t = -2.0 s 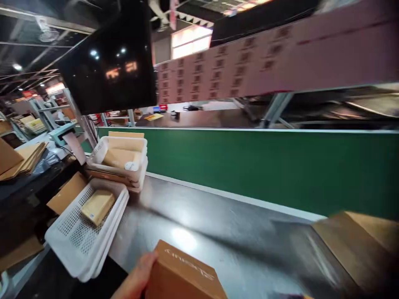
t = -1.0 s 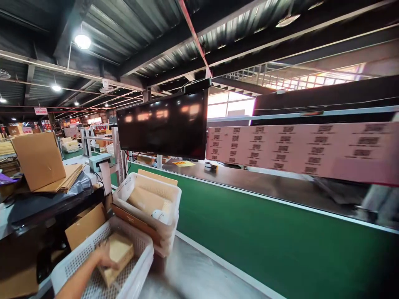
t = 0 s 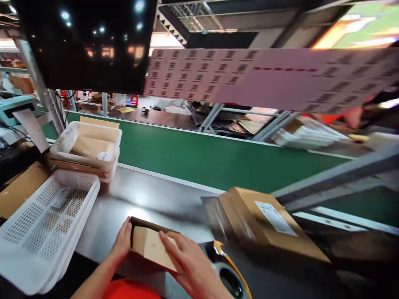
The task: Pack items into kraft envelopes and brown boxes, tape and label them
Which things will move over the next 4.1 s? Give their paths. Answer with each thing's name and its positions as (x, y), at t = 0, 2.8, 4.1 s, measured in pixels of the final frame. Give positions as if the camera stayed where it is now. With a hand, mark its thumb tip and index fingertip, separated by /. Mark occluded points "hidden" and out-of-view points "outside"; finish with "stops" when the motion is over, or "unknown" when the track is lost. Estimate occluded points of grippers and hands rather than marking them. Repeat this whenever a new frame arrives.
brown Sbeauty shipping box: (152, 252) (141, 257) (150, 253)
orange tape dispenser: (226, 272) (159, 254) outside
left hand: (131, 220)/(132, 217) (120, 217)/(121, 222) (140, 217)/(136, 233)
right hand: (171, 262)/(155, 230) (175, 270)/(159, 248) outside

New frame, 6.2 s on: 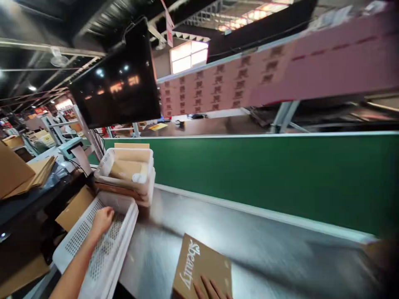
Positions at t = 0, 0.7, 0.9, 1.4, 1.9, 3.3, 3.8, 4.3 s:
white shipping label: hidden (128, 204) (173, 262) outside outside outside outside outside
left hand: (115, 216)/(116, 216) (124, 224)/(127, 225) (167, 275)/(171, 266) (180, 262)/(181, 271) (187, 264)/(189, 272) (189, 282)/(187, 294) (185, 281)/(184, 293) (187, 282)/(187, 296)

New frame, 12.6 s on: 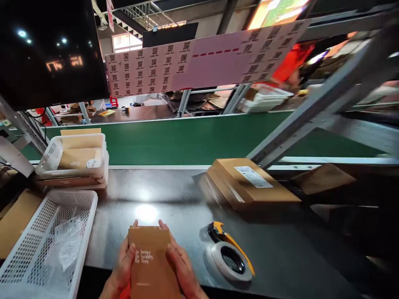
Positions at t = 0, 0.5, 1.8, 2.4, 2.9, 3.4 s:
orange tape dispenser: (229, 253) (229, 253) (212, 259) (151, 253) (148, 254) (159, 253)
small brown cardboard box: (152, 262) (155, 252) (153, 253) (144, 259) (140, 262) (143, 255)
left hand: (132, 238)/(137, 220) (137, 220)/(141, 214) (143, 254)/(150, 243) (148, 257)/(151, 250) (133, 241)/(144, 251) (127, 239)/(133, 248)
right hand: (169, 239)/(157, 224) (162, 219)/(155, 216) (222, 260)/(224, 261) (173, 253)/(153, 248) (175, 255)/(152, 248) (182, 261)/(161, 250)

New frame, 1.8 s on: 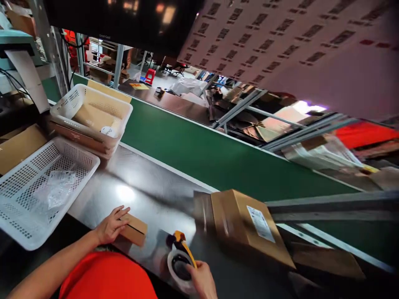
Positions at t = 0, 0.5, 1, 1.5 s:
orange tape dispenser: (181, 261) (135, 236) (131, 234) (141, 238)
small brown cardboard box: (132, 230) (121, 231) (119, 233) (122, 227)
left hand: (122, 226)/(131, 221) (126, 232)/(130, 227) (120, 216)/(125, 226) (113, 208)/(115, 218)
right hand: (188, 263)/(189, 265) (152, 241)/(137, 230) (152, 243)/(135, 229) (156, 250)/(141, 233)

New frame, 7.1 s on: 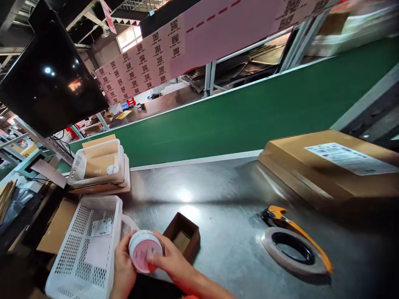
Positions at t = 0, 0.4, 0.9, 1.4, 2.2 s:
small brown cardboard box: (182, 236) (182, 236) (182, 236) (182, 236) (192, 253)
clear bubble wrap bag: (128, 226) (133, 241) (136, 250) (141, 264) (178, 248)
round pink and white jar: (145, 252) (146, 255) (150, 264) (144, 274) (179, 249)
left hand: (140, 240)/(137, 233) (131, 239)/(134, 241) (150, 259)/(152, 254) (133, 263)/(140, 260) unknown
right hand: (147, 256)/(144, 243) (151, 263)/(144, 250) (146, 269)/(144, 265) (148, 293)/(144, 278) (188, 240)/(174, 242)

